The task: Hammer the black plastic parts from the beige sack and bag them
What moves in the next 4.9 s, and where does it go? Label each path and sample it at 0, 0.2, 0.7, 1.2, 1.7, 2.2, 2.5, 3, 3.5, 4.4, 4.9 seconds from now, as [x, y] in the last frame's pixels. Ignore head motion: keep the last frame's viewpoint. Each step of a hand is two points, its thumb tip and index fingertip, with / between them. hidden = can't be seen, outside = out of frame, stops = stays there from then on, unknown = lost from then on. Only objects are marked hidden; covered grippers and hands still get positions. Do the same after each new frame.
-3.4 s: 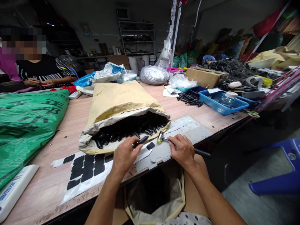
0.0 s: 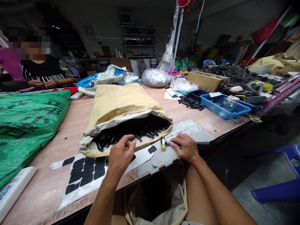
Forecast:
small yellow-faced mallet with black handle: [184, 144] [185, 144] [184, 144] [184, 144] [184, 144] [180, 151] [178, 155] [178, 152] [185, 144] stops
black plastic part: hidden [128, 135] [129, 141] [148, 146] [150, 149] [149, 148] [148, 149] [148, 149] [150, 148] hidden hidden
left hand: [136, 141]/[135, 138] [132, 135]/[130, 135] [131, 144]/[129, 145] [146, 150]/[145, 148] [149, 151]/[149, 149] [148, 152]/[148, 149] [148, 152]/[148, 149] [148, 152]/[148, 149] [147, 154]/[147, 149] [159, 208]/[161, 201] [139, 135]/[137, 141]
right hand: [173, 143]/[171, 142] [173, 143]/[172, 142] [173, 143]/[172, 142] [173, 143]/[172, 142] [173, 144]/[172, 141] [168, 146]/[163, 140] [164, 149]/[159, 144] [166, 146]/[162, 142] [172, 141]/[171, 139] stops

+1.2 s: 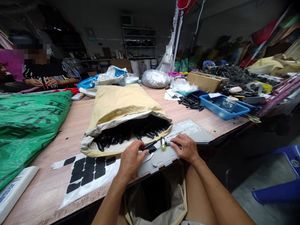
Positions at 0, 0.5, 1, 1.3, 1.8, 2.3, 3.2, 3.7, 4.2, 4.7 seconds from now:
small yellow-faced mallet with black handle: [184, 144] [184, 143] [179, 151] [177, 155] [178, 152] [185, 144] stops
black plastic part: hidden hidden hidden hidden hidden hidden hidden [136, 137] [146, 147] [149, 151]
left hand: [145, 150]/[145, 148] [149, 151]/[149, 149] [148, 152]/[148, 149] [148, 152]/[148, 149] [148, 152]/[148, 149] [147, 153]/[147, 149] [158, 208]/[160, 200] [139, 135]/[137, 141] [145, 150]/[144, 148] [149, 153]/[149, 150]
right hand: [172, 143]/[171, 142] [172, 144]/[171, 141] [168, 145]/[163, 140] [164, 149]/[159, 144] [165, 146]/[162, 142] [172, 141]/[171, 139] stops

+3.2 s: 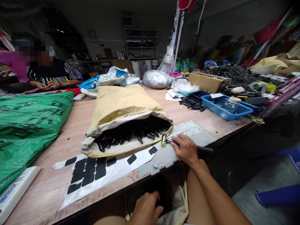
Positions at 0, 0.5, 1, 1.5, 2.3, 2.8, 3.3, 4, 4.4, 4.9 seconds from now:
small yellow-faced mallet with black handle: [186, 145] [186, 145] [186, 145] [186, 145] [175, 161] [185, 147] stops
black plastic part: hidden [137, 138] [146, 148] [149, 152] [147, 153] [149, 153] [150, 150] [154, 191] hidden hidden
left hand: [159, 210]/[161, 203] [140, 136]/[138, 142] [146, 151]/[145, 149] [149, 155]/[150, 151] [149, 155]/[148, 153] [148, 155]/[148, 153] [148, 150]/[148, 156] [157, 195]/[157, 188] [163, 159]/[163, 159] [140, 134]/[139, 134]
right hand: [173, 143]/[172, 140] [173, 142]/[172, 141] [173, 143]/[172, 140] [173, 142]/[170, 140] [162, 154]/[155, 148] [172, 143]/[168, 140] stops

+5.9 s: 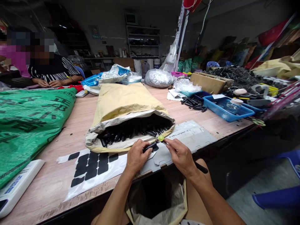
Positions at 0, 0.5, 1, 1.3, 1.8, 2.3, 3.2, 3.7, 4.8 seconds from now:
small yellow-faced mallet with black handle: [182, 153] [178, 155] [181, 150] [186, 143] [186, 142] [186, 142] [186, 142] [187, 143] [178, 153]
black plastic part: [150, 146] [149, 146] [149, 148] [150, 147] [172, 179] hidden hidden hidden hidden
black plastic part: hidden hidden hidden hidden hidden hidden [150, 136] [152, 148] [149, 147]
left hand: [151, 148]/[151, 144] [151, 148]/[151, 144] [150, 150]/[151, 145] [151, 149]/[151, 147] [170, 180]/[173, 178] [167, 201]/[169, 195] [151, 140]/[152, 137] [152, 150]/[152, 147] [150, 150]/[152, 147]
right hand: [169, 145]/[164, 138] [166, 147]/[159, 140] [169, 143]/[164, 137] [174, 141]/[171, 139] [174, 141]/[171, 139] [173, 141]/[171, 139] [173, 141]/[172, 139] [174, 141]/[170, 137] [165, 146]/[160, 140]

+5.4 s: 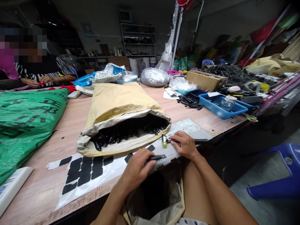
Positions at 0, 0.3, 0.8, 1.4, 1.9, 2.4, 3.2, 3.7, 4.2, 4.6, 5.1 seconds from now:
small yellow-faced mallet with black handle: [184, 141] [185, 141] [185, 141] [185, 140] [185, 141] [185, 141] [176, 154] [178, 150] [179, 152] [184, 151] [187, 142]
black plastic part: [157, 157] [160, 189] hidden hidden hidden hidden hidden hidden hidden hidden hidden
black plastic part: hidden hidden hidden hidden [144, 137] [144, 149] [144, 151] [143, 150] [143, 150] [146, 148] [146, 148]
left hand: [156, 161]/[157, 159] [159, 194]/[161, 188] [166, 156]/[166, 154] [131, 136]/[138, 130] [145, 140]/[146, 137] [144, 151]/[146, 147] [144, 153]/[144, 153] [145, 152]/[146, 150] [145, 151]/[146, 149] [142, 146]/[144, 149] [143, 148]/[146, 148]
right hand: [173, 141]/[169, 139] [173, 141]/[170, 139] [173, 141]/[170, 139] [173, 141]/[170, 139] [173, 141]/[170, 139] [174, 141]/[170, 138] [162, 147]/[153, 142] [164, 141]/[158, 135] [165, 143]/[159, 138] [170, 145]/[164, 140] [159, 148]/[155, 139]

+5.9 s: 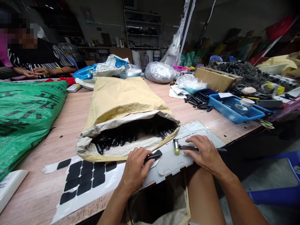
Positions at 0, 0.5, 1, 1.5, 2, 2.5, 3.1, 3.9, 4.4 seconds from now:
small yellow-faced mallet with black handle: [199, 149] [192, 159] [188, 169] [199, 153] [196, 148] [195, 148] [196, 148] [190, 164] [184, 165]
black plastic part: [153, 156] [152, 157] [152, 157] [152, 157] [170, 194] hidden hidden hidden hidden
black plastic part: hidden hidden hidden hidden hidden hidden [143, 135] [150, 155] [149, 155]
left hand: [152, 159]/[152, 156] [152, 161]/[152, 157] [153, 161]/[152, 158] [153, 160]/[152, 158] [170, 197]/[171, 195] outside/[179, 209] [143, 138]/[144, 136] [151, 158]/[153, 154] [151, 156]/[153, 154]
right hand: [184, 149]/[185, 142] [183, 154]/[177, 149] [175, 163]/[166, 153] [186, 150]/[183, 147] [186, 148]/[183, 145] [185, 148]/[183, 145] [186, 148]/[182, 145] [178, 158]/[171, 150] [173, 160]/[164, 151]

